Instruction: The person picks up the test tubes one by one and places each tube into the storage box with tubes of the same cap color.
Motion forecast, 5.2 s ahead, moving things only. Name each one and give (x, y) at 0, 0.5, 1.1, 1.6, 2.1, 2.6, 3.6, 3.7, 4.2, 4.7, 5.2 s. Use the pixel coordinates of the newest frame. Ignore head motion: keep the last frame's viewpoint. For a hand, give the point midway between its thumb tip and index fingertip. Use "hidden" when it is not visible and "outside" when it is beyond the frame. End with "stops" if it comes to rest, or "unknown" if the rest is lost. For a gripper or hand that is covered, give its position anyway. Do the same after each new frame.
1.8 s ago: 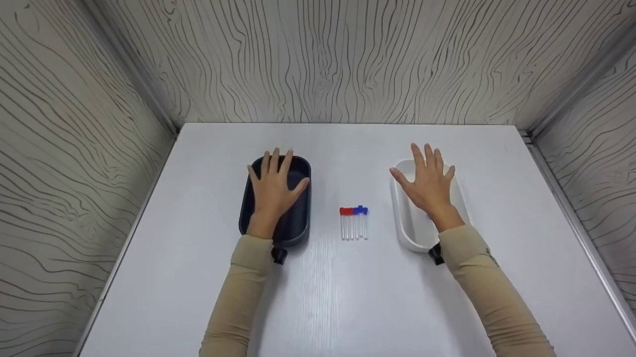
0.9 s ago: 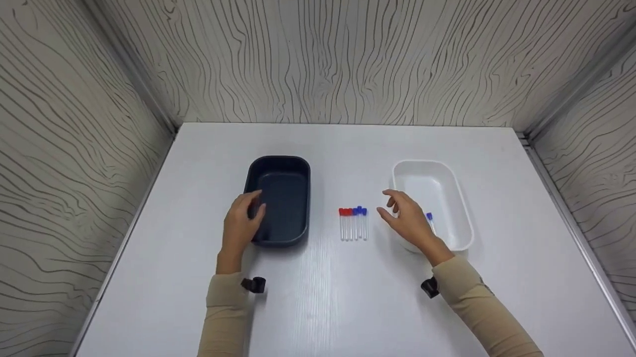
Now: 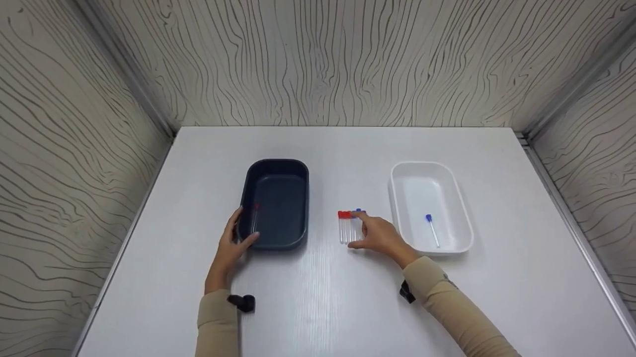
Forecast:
red-capped test tube: (341, 227) (341, 227) (341, 227) (341, 227) (337, 223) (329, 216) (289, 214) (287, 214) (276, 217) (273, 220) (275, 223)
right hand: (358, 238) (350, 236) (348, 235) (347, 237) (344, 231) (335, 226) (296, 222) (295, 222) (284, 224) (281, 227) (283, 231)

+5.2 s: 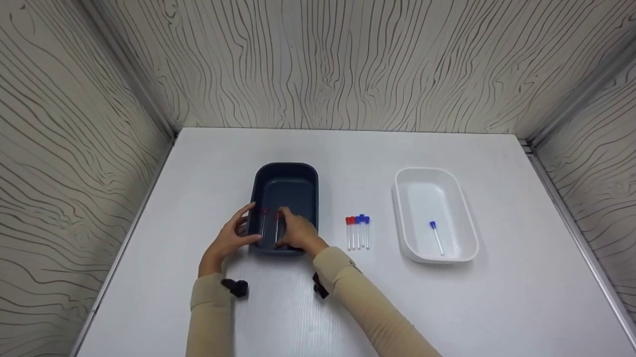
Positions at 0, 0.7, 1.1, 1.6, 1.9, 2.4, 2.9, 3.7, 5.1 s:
red-capped test tube: (349, 233) (349, 233) (349, 233) (349, 233) (349, 233) (349, 233) (348, 234) (342, 232) (322, 224)
right hand: (285, 236) (283, 233) (297, 235) (325, 239) (340, 242) (356, 244) (356, 243) (349, 241) (327, 231)

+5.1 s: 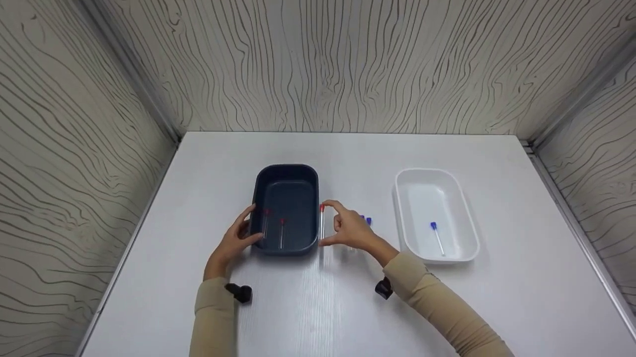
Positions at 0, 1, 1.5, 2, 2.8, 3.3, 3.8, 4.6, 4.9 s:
red-capped test tube: (322, 224) (292, 223) (281, 224) (274, 225) (277, 229) (278, 232) stops
right hand: (328, 232) (300, 230) (288, 231) (281, 233) (285, 238) (286, 239) (287, 240) (289, 238) (300, 243)

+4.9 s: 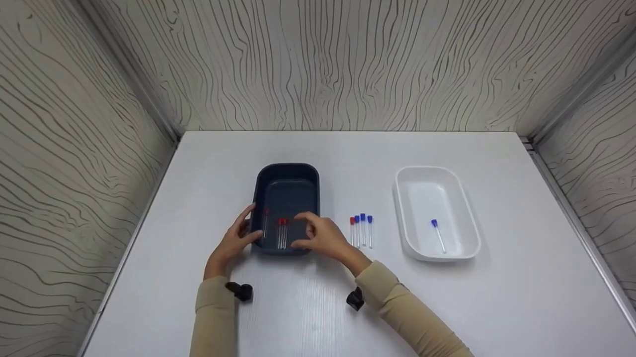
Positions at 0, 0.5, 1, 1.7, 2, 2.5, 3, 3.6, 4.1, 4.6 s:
red-capped test tube: (353, 233) (353, 233) (353, 233) (353, 233) (353, 233) (353, 233) (352, 233) (343, 228) (330, 222) (314, 220)
right hand: (301, 242) (325, 248) (349, 244) (359, 243) (359, 243) (358, 243) (358, 243) (348, 238) (334, 231) (319, 228)

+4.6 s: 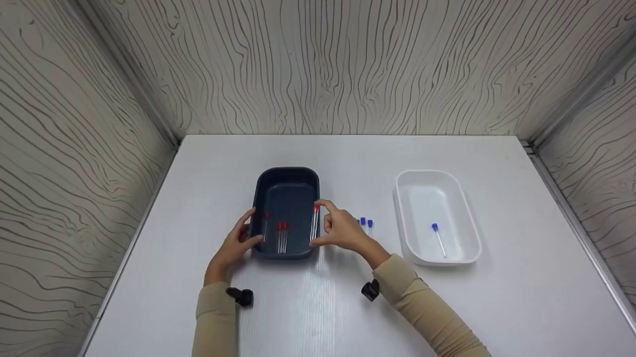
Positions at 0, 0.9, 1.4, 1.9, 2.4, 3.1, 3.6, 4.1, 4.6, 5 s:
red-capped test tube: (314, 224) (291, 227) (284, 230) (280, 233) (282, 234) (269, 233) stops
right hand: (319, 232) (297, 235) (289, 239) (287, 241) (288, 243) (288, 238) (289, 229) (311, 232) (351, 226) (393, 226)

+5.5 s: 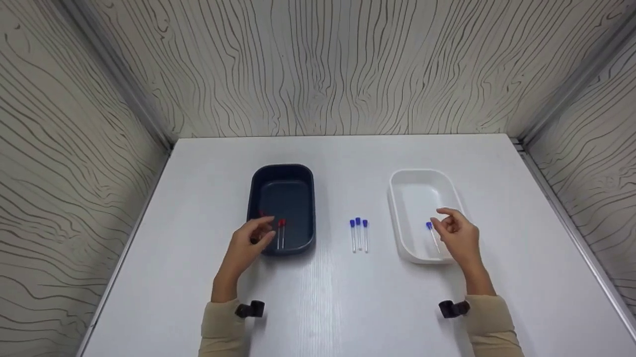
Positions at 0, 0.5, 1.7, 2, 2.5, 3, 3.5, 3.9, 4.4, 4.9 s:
white plastic storage box: (430, 215) (430, 215) (425, 207) stops
left hand: (283, 235) (297, 241) (333, 243) (347, 239) (368, 252) (368, 250) (364, 244) (361, 245) (363, 246) (373, 240)
right hand: (442, 225) (477, 236) (460, 240) (457, 235) (456, 235) (459, 236) (458, 236) (458, 236) stops

